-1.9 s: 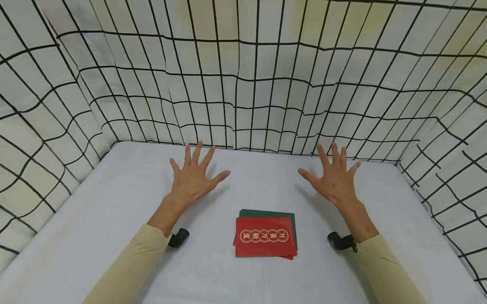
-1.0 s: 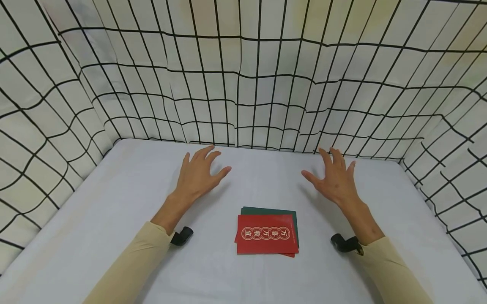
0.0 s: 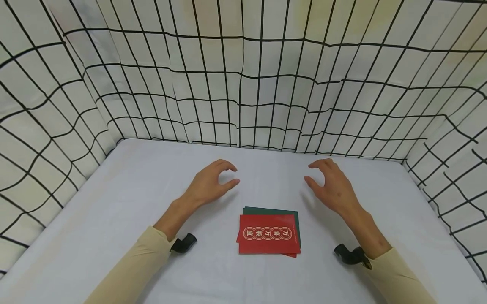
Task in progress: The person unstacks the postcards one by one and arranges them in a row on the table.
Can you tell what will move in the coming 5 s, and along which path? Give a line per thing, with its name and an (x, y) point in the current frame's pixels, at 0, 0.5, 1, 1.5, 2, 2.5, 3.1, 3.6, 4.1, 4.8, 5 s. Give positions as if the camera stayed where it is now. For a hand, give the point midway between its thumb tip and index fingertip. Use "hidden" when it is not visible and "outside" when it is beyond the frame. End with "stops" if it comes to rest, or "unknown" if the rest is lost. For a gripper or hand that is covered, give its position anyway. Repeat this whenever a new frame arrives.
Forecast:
red postcard with characters in gold circles: (268, 233) (268, 233) (268, 233) (268, 233) (268, 233) (268, 233) (267, 227) (268, 218) (266, 207) (260, 196) (258, 194)
left hand: (228, 176) (237, 188) (243, 203) (248, 220) (249, 230) (248, 232) (248, 228) (247, 220) (242, 207) (237, 195) (236, 193)
right hand: (299, 173) (291, 184) (278, 198) (270, 217) (266, 233) (265, 236) (266, 232) (266, 224) (264, 212) (269, 190) (271, 185)

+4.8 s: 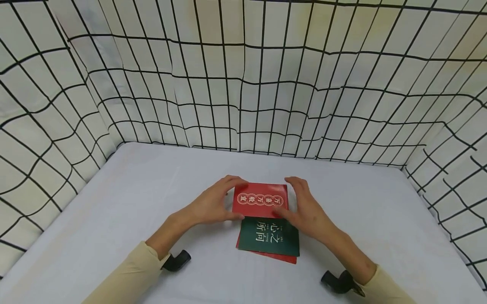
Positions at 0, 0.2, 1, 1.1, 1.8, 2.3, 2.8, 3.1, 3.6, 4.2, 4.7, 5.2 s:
red postcard with characters in gold circles: (260, 200) (258, 199) (253, 190) (253, 188) (242, 178) (239, 176) (233, 171) (228, 170) (220, 168) (213, 166) (205, 166) (200, 169)
left hand: (237, 200) (236, 198) (226, 187) (225, 185) (214, 179) (210, 177) (204, 174) (199, 173) (191, 173) (183, 171) (176, 171) (170, 173)
right hand: (269, 195) (271, 190) (267, 184) (266, 183) (255, 181) (252, 183) (246, 181) (242, 181) (234, 182) (226, 182) (218, 182) (211, 184)

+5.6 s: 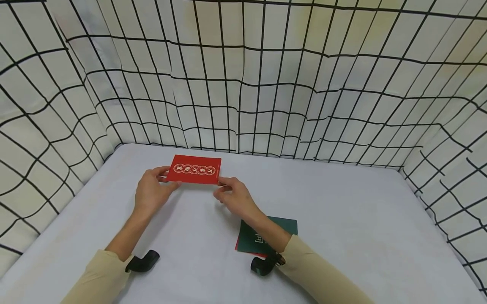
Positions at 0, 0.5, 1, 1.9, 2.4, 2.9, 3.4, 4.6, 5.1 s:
red postcard with characters in gold circles: (195, 170) (190, 171) (183, 172) (167, 173) (163, 175) (159, 173) (157, 172) stops
left hand: (165, 175) (161, 175) (155, 176) (138, 180) (134, 180) (130, 180) (128, 180) (134, 180) (157, 174)
right hand: (207, 185) (199, 187) (192, 190) (176, 193) (169, 194) (164, 195) (161, 193) (162, 191) (182, 183)

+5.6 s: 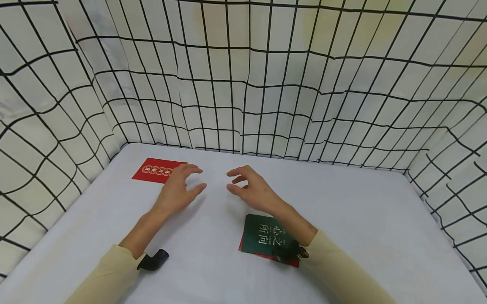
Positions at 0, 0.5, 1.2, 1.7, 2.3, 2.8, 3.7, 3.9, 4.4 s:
left hand: (194, 178) (213, 186) (229, 201) (237, 212) (241, 220) (245, 226) (246, 231) stops
right hand: (218, 181) (243, 184) (264, 195) (270, 203) (271, 214) (270, 228) (268, 240) stops

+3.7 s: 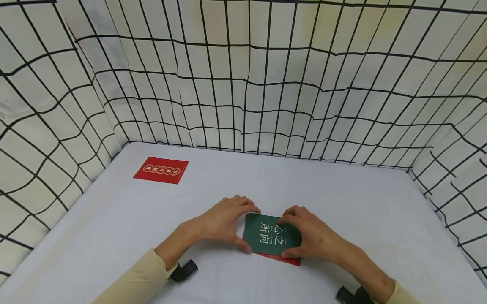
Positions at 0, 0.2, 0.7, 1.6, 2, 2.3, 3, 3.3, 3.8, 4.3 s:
green postcard with four large characters: (272, 235) (273, 235) (273, 234) (272, 221) (270, 216) (267, 211) (263, 202) (262, 198) (259, 192) (254, 187)
left hand: (247, 230) (247, 231) (247, 232) (247, 221) (244, 216) (242, 212) (238, 204) (236, 200) (233, 194) (224, 188)
right hand: (269, 239) (268, 240) (269, 238) (269, 227) (268, 221) (268, 217) (275, 200) (278, 194) (275, 191) (270, 188)

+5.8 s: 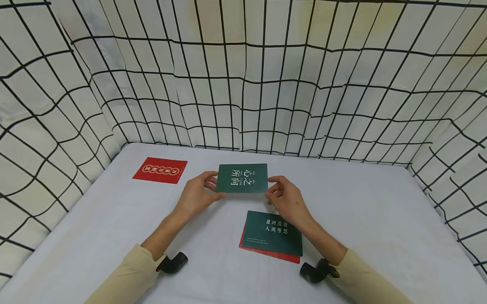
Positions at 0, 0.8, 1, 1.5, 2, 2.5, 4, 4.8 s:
green postcard with four large characters: (242, 178) (231, 174) (227, 173) (222, 173) (217, 174) (213, 173) (207, 174) (208, 175)
left hand: (212, 184) (203, 181) (199, 179) (194, 179) (189, 178) (185, 177) (181, 179) (198, 177)
right hand: (257, 187) (245, 185) (241, 185) (235, 186) (229, 186) (223, 184) (218, 184) (230, 185)

